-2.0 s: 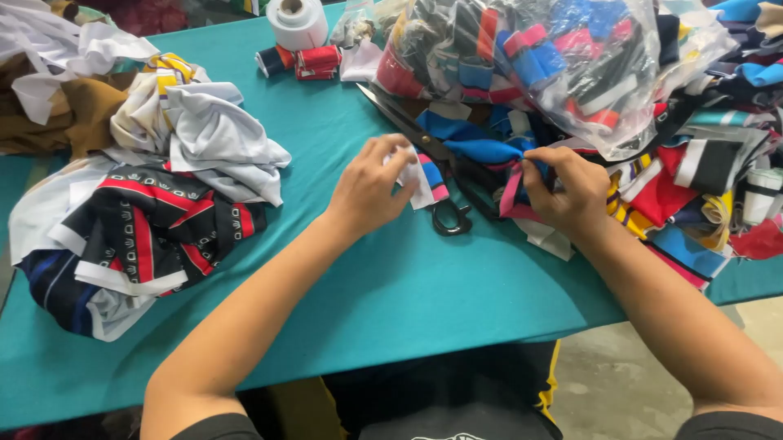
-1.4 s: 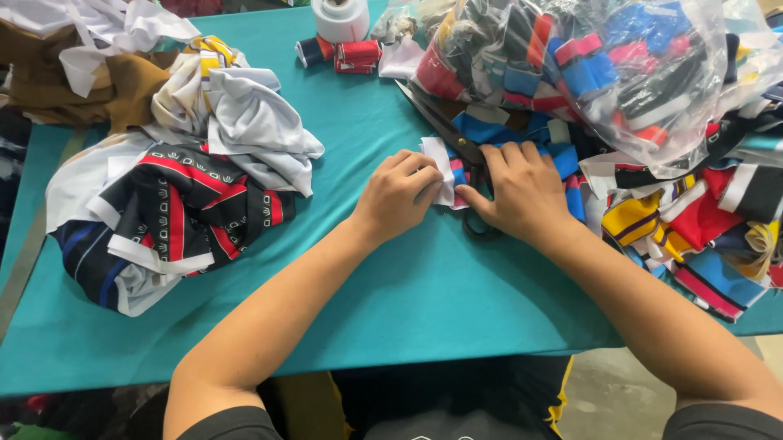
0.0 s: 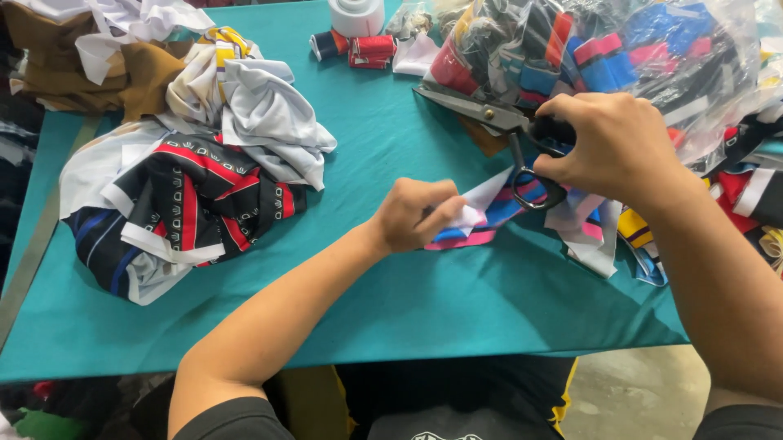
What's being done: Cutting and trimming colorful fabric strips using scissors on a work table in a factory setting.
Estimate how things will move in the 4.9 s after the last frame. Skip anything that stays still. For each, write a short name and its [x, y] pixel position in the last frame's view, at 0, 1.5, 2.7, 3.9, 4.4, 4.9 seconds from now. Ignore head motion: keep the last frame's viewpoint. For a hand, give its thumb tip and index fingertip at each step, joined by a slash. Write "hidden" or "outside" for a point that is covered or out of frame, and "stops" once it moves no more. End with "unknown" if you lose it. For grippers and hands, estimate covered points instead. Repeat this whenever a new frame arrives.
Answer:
blue and pink striped fabric strip: [492, 210] [465, 230] [494, 264] [454, 218] [429, 194] [428, 177]
left hand: [457, 202]/[442, 215] [444, 236]/[454, 212] [489, 244]/[478, 242] [440, 205]/[431, 177] [437, 156]/[430, 151] [427, 239]/[418, 231]
right hand: [542, 160]/[543, 114] [533, 162]/[534, 134] [535, 162]/[529, 132] [495, 175]/[495, 150] [481, 191]/[481, 169] [468, 212]/[461, 193]

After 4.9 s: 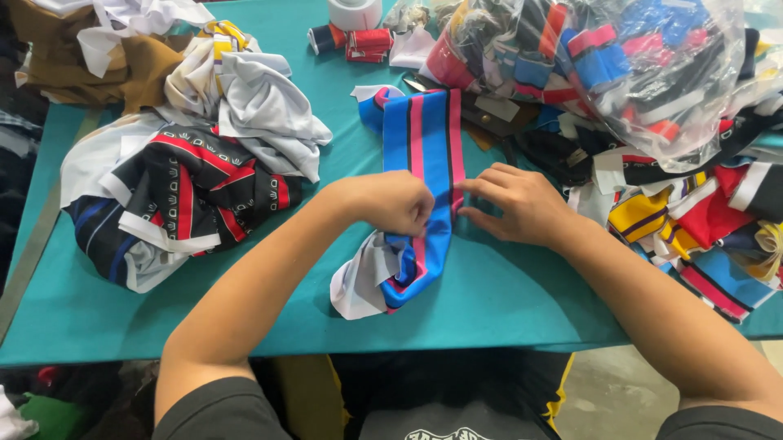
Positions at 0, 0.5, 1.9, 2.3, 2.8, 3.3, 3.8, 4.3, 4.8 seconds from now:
blue and pink striped fabric strip: [423, 171] [448, 160] [474, 144] [491, 148] [464, 119] [448, 106] [479, 169] [456, 162] [433, 152]
left hand: [422, 233]/[413, 225] [478, 123]/[473, 133] [452, 98]/[442, 108] [474, 103]/[461, 110] [424, 44]/[407, 59] outside [454, 130]/[404, 178] [428, 130]/[441, 136] [458, 179]/[448, 158]
right hand: [462, 207]/[455, 187] [474, 188]/[472, 137] [536, 136]/[514, 133] [539, 127]/[521, 126] [483, 191]/[469, 191] [502, 219]/[481, 209] [507, 205]/[483, 177] [481, 206]/[469, 201] [511, 155]/[518, 131]

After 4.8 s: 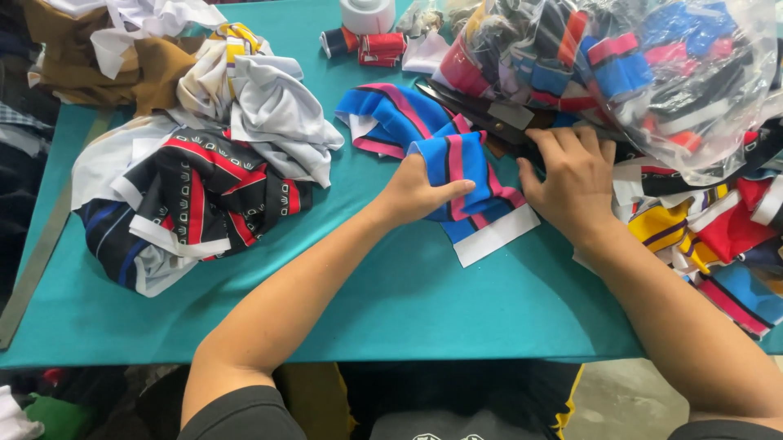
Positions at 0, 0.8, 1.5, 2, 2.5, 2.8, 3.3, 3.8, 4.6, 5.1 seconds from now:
black tailor scissors: [499, 126] [515, 118] [475, 180] [452, 160] [447, 162] [444, 166] [467, 194] [564, 108] [514, 97] [439, 72]
blue and pink striped fabric strip: [447, 156] [439, 157] [424, 133] [424, 133] [424, 133] [424, 133] [424, 133] [424, 133] [424, 142] [400, 126]
left hand: [470, 184]/[461, 162] [436, 152]/[399, 198] [497, 199]/[503, 157] [465, 161]/[475, 150] [476, 164]/[482, 151] [473, 163]/[481, 148] [490, 196]/[502, 171] [506, 210]/[490, 168] [491, 237]/[500, 202] [488, 243]/[493, 208]
right hand: [524, 160]/[532, 135] [524, 152]/[554, 140] [503, 184]/[516, 174] [512, 182]/[498, 158] [509, 190]/[493, 153] [505, 191]/[489, 145] [512, 203]/[492, 151] [495, 181]/[531, 144] [507, 161]/[495, 125] [442, 99]/[418, 91]

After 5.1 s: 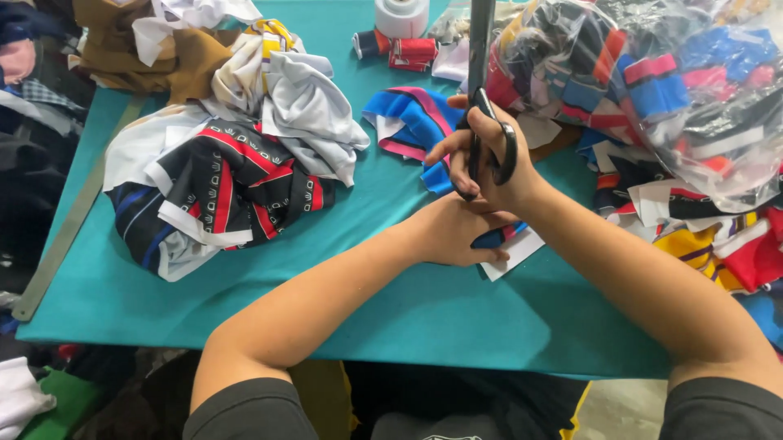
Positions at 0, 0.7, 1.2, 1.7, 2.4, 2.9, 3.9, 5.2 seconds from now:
black tailor scissors: [478, 86] [563, 143] [595, 116] [557, 122] [552, 132] [559, 122] [510, 162] [519, 151]
blue and pink striped fabric strip: [431, 134] [465, 151] [464, 154] [461, 151] [464, 166] [467, 170] [471, 150] [454, 118]
left hand: [508, 256]/[515, 222] [508, 261]/[522, 217] [503, 270]/[523, 219] [489, 224]/[495, 195] [417, 139]/[401, 135] [461, 66]/[434, 61] [453, 88]/[456, 85] [480, 181]/[478, 138]
right hand: [477, 112]/[452, 102] [555, 219]/[546, 168] [573, 190]/[599, 115] [523, 190]/[562, 120] [530, 200]/[564, 134] [532, 194]/[574, 129] [505, 231]/[526, 162] [508, 223]/[535, 152]

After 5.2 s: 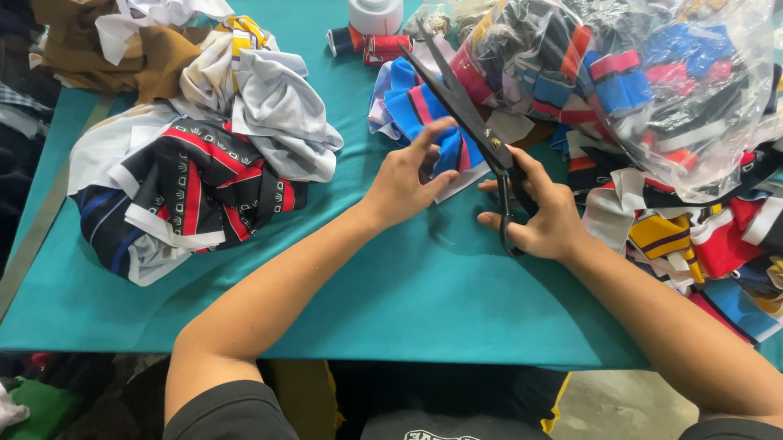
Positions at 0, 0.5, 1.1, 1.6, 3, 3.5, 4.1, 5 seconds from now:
black tailor scissors: [489, 144] [497, 139] [542, 119] [533, 122] [528, 122] [495, 155] [511, 242] [483, 242]
left hand: [453, 176]/[450, 133] [453, 175]/[465, 161] [443, 166]/[474, 157] [440, 152]/[459, 135] [449, 162]/[462, 151] [455, 175]/[470, 159] [438, 142]/[438, 121] [447, 158]/[445, 113]
right hand: [482, 217]/[505, 146] [484, 213]/[510, 141] [502, 183]/[546, 124] [496, 191]/[538, 130] [498, 185]/[539, 122] [514, 184]/[478, 163] [553, 294]/[502, 264] [509, 291]/[471, 265]

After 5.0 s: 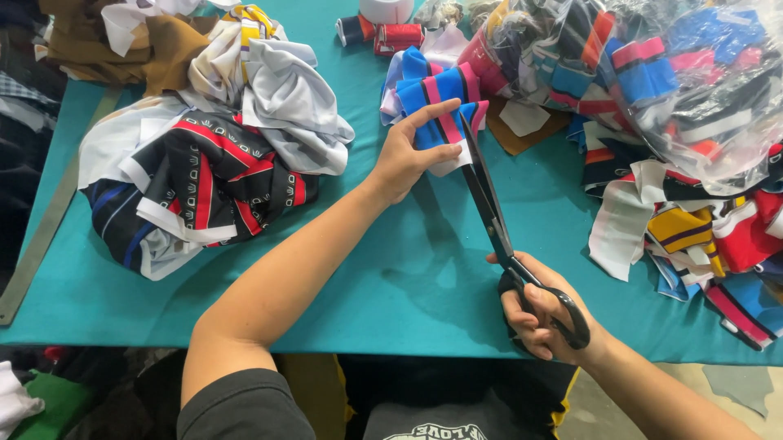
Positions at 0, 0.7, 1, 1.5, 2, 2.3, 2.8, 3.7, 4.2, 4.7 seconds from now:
black tailor scissors: [499, 237] [494, 237] [494, 232] [494, 232] [494, 232] [493, 235] [592, 227] [540, 99] [527, 102] [528, 97]
blue and pink striped fabric strip: [436, 98] [437, 101] [439, 103] [439, 104] [439, 106] [438, 106] [436, 108] [444, 121] stops
left hand: [461, 151]/[459, 104] [465, 162]/[462, 100] [471, 172]/[464, 102] [474, 181]/[461, 99] [477, 188]/[462, 100] [468, 163]/[461, 102] [450, 144]/[464, 122] [470, 176]/[496, 155] [478, 177]/[494, 140] [454, 152]/[473, 144]
right hand: [527, 286]/[486, 260] [501, 290]/[483, 268] [503, 290]/[483, 269] [500, 291]/[484, 269] [497, 291]/[483, 268] [492, 294]/[483, 269] [583, 300]/[585, 231] [505, 157]/[532, 109] [506, 164]/[530, 112] [501, 161]/[531, 113]

